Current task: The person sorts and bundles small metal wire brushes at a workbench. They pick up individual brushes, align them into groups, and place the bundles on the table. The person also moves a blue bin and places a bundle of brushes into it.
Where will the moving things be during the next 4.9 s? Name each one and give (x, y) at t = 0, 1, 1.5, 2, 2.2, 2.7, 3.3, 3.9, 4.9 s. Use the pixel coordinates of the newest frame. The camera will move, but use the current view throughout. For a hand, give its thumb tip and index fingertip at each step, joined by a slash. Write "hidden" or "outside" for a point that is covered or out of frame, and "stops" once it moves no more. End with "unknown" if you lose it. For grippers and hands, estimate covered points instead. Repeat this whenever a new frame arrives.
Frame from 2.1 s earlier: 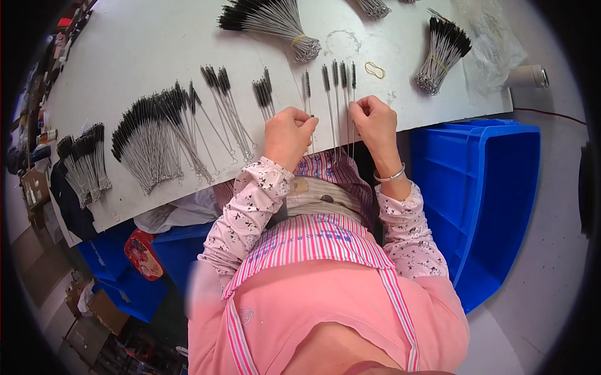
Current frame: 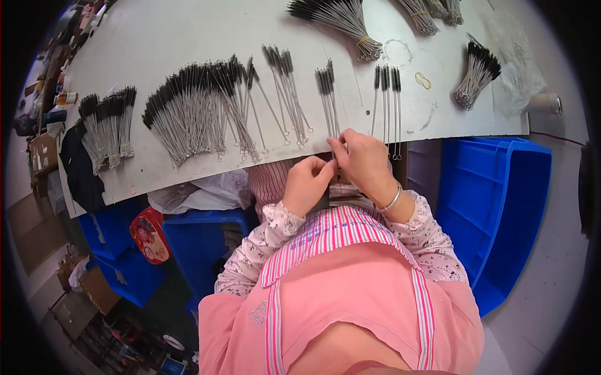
small bunch of wire brushes: (330, 103) (343, 135) (347, 155) (332, 161) (335, 166) (329, 169) (323, 166) (312, 81) (323, 77)
bunch of black-tipped wire brushes: (288, 94) (288, 94) (288, 94) (288, 94) (288, 94) (288, 94) (288, 94) (283, 80) (273, 86)
left hand: (328, 162)/(324, 162) (348, 167)/(362, 174) (352, 190)/(361, 178) (347, 197)/(350, 173) (346, 198)/(351, 175) (335, 184)/(345, 162) (333, 181)/(347, 168) (286, 109)/(286, 103) (282, 94)/(284, 93)
right hand: (334, 139)/(347, 142) (340, 129)/(335, 143) (371, 80)/(348, 82) (354, 102)/(332, 106) (329, 143)/(322, 146) (333, 138)/(311, 156) (322, 149)/(307, 160) (301, 85)/(298, 91) (315, 86)/(310, 94)

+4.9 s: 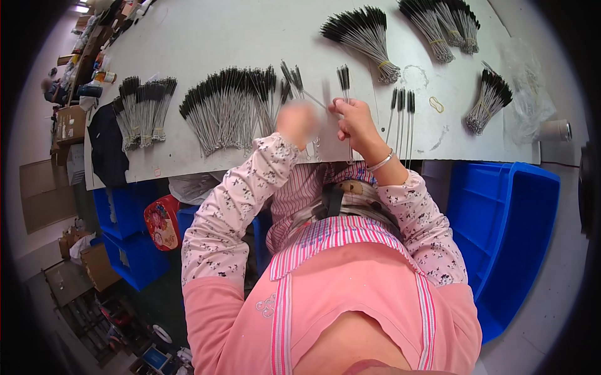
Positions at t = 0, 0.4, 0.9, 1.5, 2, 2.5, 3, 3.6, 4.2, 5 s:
small bunch of wire brushes: (346, 96) (341, 103) (389, 104) (359, 107) (370, 133) (360, 138) (363, 134) (363, 135) (366, 130) (450, 110)
bunch of black-tipped wire brushes: (300, 98) (309, 95) (341, 153) (352, 189) (336, 149) (337, 150) (340, 146) (341, 150) (352, 146) (359, 148)
single wire brush: hidden hidden hidden hidden hidden hidden hidden hidden (343, 128) (422, 114)
left hand: (308, 106)/(310, 106) (319, 107)/(317, 105) (345, 153)/(347, 147) (359, 220)/(373, 205) (338, 156)/(348, 156) (333, 158)/(344, 159) (336, 161)/(347, 160) (335, 161)/(345, 156) (340, 163)/(358, 165) (352, 178)/(363, 177)
right hand: (337, 102)/(332, 109) (334, 107)/(327, 111) (377, 98)/(365, 98) (357, 115)/(335, 119) (356, 135)/(351, 140) (343, 142)/(343, 151) (341, 140)/(345, 147) (344, 139)/(342, 147) (347, 139)/(338, 140) (426, 102)/(428, 111)

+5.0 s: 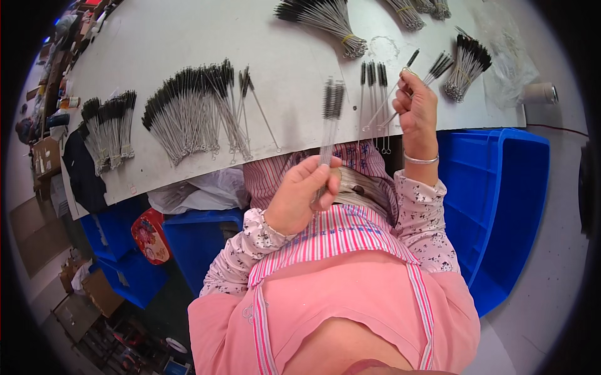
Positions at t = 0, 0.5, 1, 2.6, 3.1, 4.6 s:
small bunch of wire brushes: (427, 80) (407, 80) (347, 106) (335, 107) (341, 86) hidden
bunch of black-tipped wire brushes: (329, 134) (316, 132) (320, 126) (319, 133) (329, 152) (312, 141)
single wire brush: (396, 86) (390, 101) stops
left hand: (327, 167)/(339, 163) (324, 159)/(329, 144) (325, 153)/(333, 150) (319, 160)/(328, 152) (334, 188)/(344, 173) (317, 165)/(322, 158)
right hand: (400, 73)/(403, 83) (395, 91)/(394, 96) (325, 119)/(324, 124) (310, 120)/(314, 126) (328, 79)/(310, 92) (319, 124)/(308, 132)

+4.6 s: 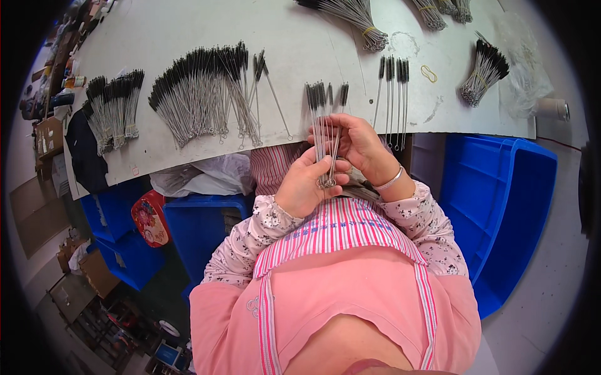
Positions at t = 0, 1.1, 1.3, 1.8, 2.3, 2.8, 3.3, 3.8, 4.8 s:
single wire brush: (340, 120) (414, 95) stops
left hand: (330, 156)/(335, 150) (339, 163)/(341, 153) (341, 162)/(344, 150) (343, 163)/(344, 146) (334, 156)/(335, 140) (330, 155)/(333, 141) (325, 152)/(342, 146) (323, 150)/(344, 147) (335, 159)/(345, 153)
right hand: (333, 114)/(321, 122) (413, 87)/(412, 91) (418, 84)/(419, 88) (333, 112)/(327, 118) (330, 110)/(326, 115) (329, 111)/(327, 121) (330, 113)/(319, 123) (328, 117)/(318, 129) (331, 111)/(319, 124)

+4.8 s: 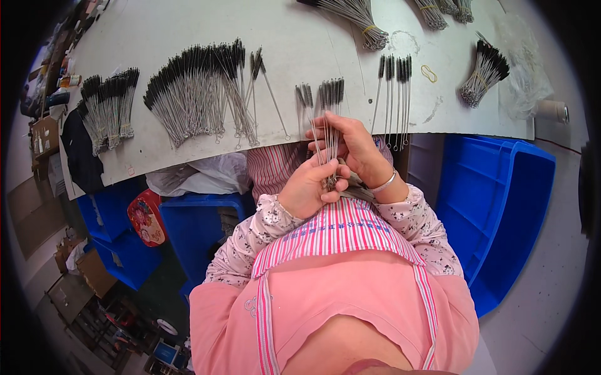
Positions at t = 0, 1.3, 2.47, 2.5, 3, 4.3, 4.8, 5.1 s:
left hand: (333, 160)/(343, 154) (328, 156)/(335, 146) (334, 160)/(333, 156) (334, 160)/(333, 156) (337, 155)/(340, 153) (334, 146)/(347, 144) stops
right hand: (330, 111)/(316, 124) (337, 118)/(334, 123) (341, 121)/(340, 127) (340, 121)/(340, 127) (339, 117)/(340, 126) (329, 113)/(329, 122) stops

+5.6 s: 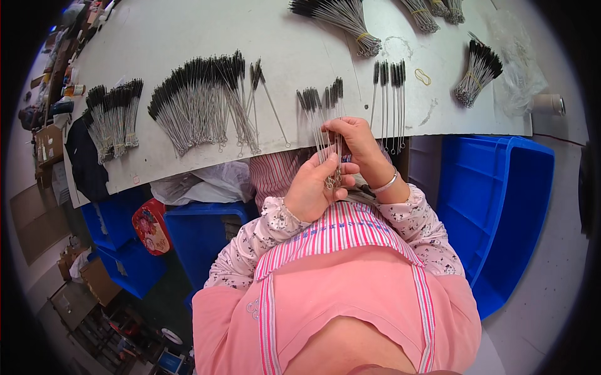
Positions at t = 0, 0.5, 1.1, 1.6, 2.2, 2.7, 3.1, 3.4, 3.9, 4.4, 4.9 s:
bunch of black-tipped wire brushes: (326, 131) (324, 124) (299, 46) (279, 49) stops
thick handful of wire brushes: hidden (233, 95) (233, 95) (224, 88) (228, 85) (221, 89) (222, 89) (240, 77) (240, 24) (248, 130) (217, 100)
left hand: (334, 155)/(341, 154) (340, 157)/(348, 164) (270, 110)/(219, 105) (255, 107)/(211, 105) (246, 106)/(225, 102) (226, 102)/(233, 97) (218, 103)/(223, 97) (222, 110)/(223, 91) (242, 108)/(221, 87) (275, 131)/(279, 96) (264, 69)/(258, 70)
right hand: (329, 124)/(328, 132) (321, 123)/(319, 136) (320, 63)/(324, 50) (280, 81)/(289, 80) (245, 89)/(248, 97) (227, 88)/(237, 97) (228, 82)/(239, 87) (246, 75)/(254, 78) (253, 28)/(260, 30) (253, 92)/(247, 98) (263, 36)/(273, 53)

